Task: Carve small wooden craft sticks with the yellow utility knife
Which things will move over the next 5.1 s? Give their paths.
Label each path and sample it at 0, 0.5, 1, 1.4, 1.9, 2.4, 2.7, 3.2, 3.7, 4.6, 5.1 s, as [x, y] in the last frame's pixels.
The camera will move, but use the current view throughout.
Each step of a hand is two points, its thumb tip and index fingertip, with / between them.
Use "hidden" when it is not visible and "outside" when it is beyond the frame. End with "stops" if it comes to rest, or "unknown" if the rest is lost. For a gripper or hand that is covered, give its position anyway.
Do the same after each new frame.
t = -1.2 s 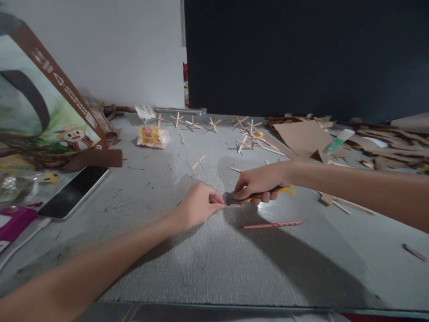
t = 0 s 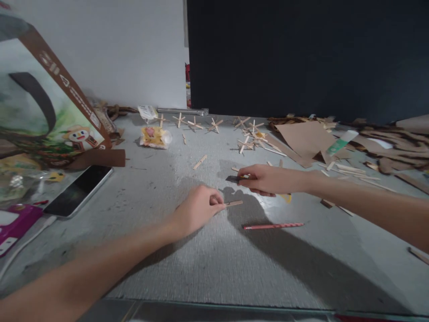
yellow utility knife: [260, 186] [262, 198] [261, 194] [260, 195] [261, 195] [260, 191] [260, 190] [258, 193] stops
wooden craft stick: [227, 205] [224, 200] [224, 200] [226, 204] [226, 194] stops
left hand: [225, 206]/[222, 208] [224, 199]/[225, 200] [221, 196]/[226, 193] [221, 196]/[221, 203] [218, 195]/[223, 196] [236, 217]/[231, 194] [233, 215]/[231, 198] [228, 211]/[235, 199] stops
right hand: [236, 187]/[240, 188] [252, 200]/[247, 199] [252, 196]/[244, 198] [251, 197]/[245, 200] [253, 196]/[244, 198] [251, 192]/[243, 191] [253, 192]/[244, 191] [249, 193]/[234, 193] stops

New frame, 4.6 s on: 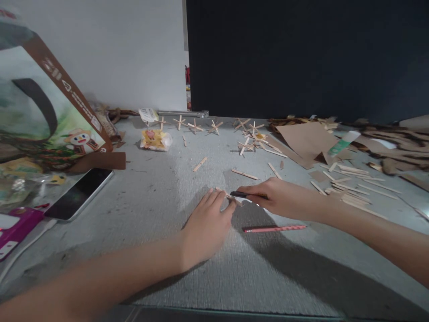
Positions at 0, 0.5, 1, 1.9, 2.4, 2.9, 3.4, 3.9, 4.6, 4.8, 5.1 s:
yellow utility knife: [258, 197] [258, 198] [259, 195] [264, 195] [248, 187] stops
right hand: [249, 196]/[232, 196] [249, 197]/[231, 197] [245, 196]/[236, 205] [240, 199]/[246, 203] [236, 192]/[229, 193] [231, 196]/[230, 200] [227, 195]/[229, 200] [228, 193]/[229, 199] [231, 193]/[230, 199] [232, 187]/[235, 191] [228, 194]/[229, 198]

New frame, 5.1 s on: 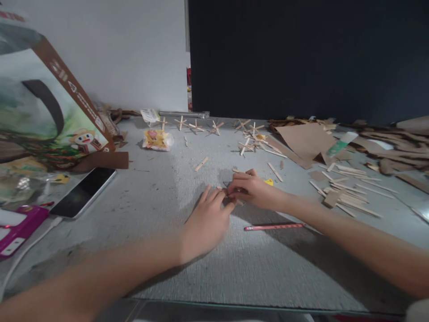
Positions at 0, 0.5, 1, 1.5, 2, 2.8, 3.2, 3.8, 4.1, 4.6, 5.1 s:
wooden craft stick: [231, 197] [230, 196] [230, 197] [230, 196] [232, 201] [232, 189] [231, 190] [223, 179] [226, 179] [221, 176] [223, 177]
left hand: [222, 213]/[236, 202] [223, 212]/[236, 201] [223, 213]/[236, 202] [224, 214]/[236, 203] [225, 213]/[239, 211] [239, 204]/[235, 213] [239, 204]/[234, 219] [230, 189]/[227, 204] [228, 187]/[231, 191] [225, 183]/[218, 187] [224, 184]/[220, 192]
right hand: [229, 193]/[230, 197] [229, 191]/[229, 197] [232, 192]/[230, 197] [234, 187]/[236, 192] [233, 196]/[234, 199] [236, 186]/[237, 194] [235, 191]/[236, 198] [241, 189]/[242, 183] [244, 182]/[244, 182] [250, 187]/[243, 180] [253, 188]/[245, 179]

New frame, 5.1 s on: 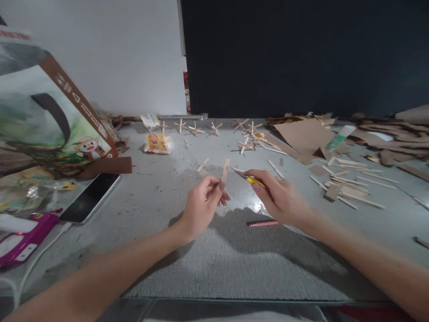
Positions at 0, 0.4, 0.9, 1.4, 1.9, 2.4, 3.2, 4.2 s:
yellow utility knife: [257, 183] [260, 180] [254, 194] [254, 196] [253, 194] [254, 192] [251, 189] [249, 190]
wooden craft stick: [224, 176] [227, 197] [230, 197] [229, 199] [229, 198] [229, 202] [228, 206] [229, 206]
left hand: [225, 182]/[222, 191] [223, 197]/[225, 201] [226, 197]/[226, 200] [227, 196]/[225, 200] [224, 197]/[225, 201] [224, 198]/[226, 202] [221, 194]/[224, 200] [222, 196]/[225, 200]
right hand: [254, 185]/[246, 177] [252, 182]/[244, 176] [250, 194]/[234, 193] [248, 196]/[232, 196] [251, 194]/[230, 197] [247, 193]/[235, 196] [239, 196]/[235, 198] [240, 193]/[241, 201]

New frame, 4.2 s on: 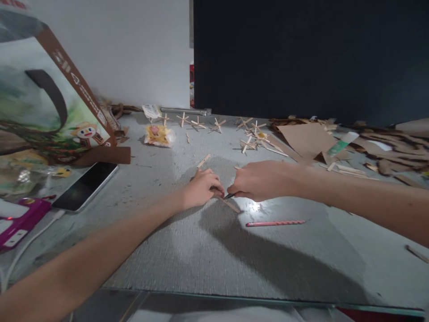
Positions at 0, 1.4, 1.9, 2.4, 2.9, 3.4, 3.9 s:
wooden craft stick: [227, 203] [218, 200] [221, 204] [222, 203] [227, 199] stops
left hand: [221, 192]/[223, 197] [212, 198]/[210, 204] [216, 209]/[213, 215] [217, 208]/[213, 219] [221, 213]/[220, 220] [226, 212]/[235, 210] [208, 194]/[212, 200]

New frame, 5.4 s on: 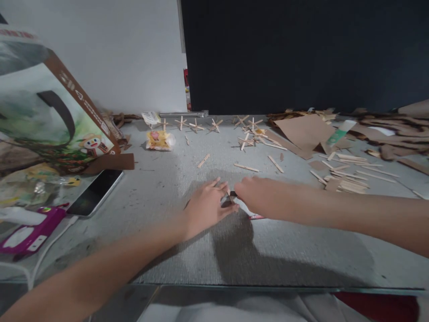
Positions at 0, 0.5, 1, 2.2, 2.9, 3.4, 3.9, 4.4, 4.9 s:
yellow utility knife: [255, 199] [256, 194] [258, 204] [266, 209] [264, 208] [263, 211] [263, 212] [258, 208] [265, 207]
right hand: [254, 202]/[251, 209] [247, 193]/[249, 202] [249, 206]/[246, 207] [241, 205]/[249, 209] [247, 202]/[249, 210] [249, 208]/[248, 212] [250, 205]/[249, 211] [255, 207]/[247, 207] [244, 202]/[252, 210]

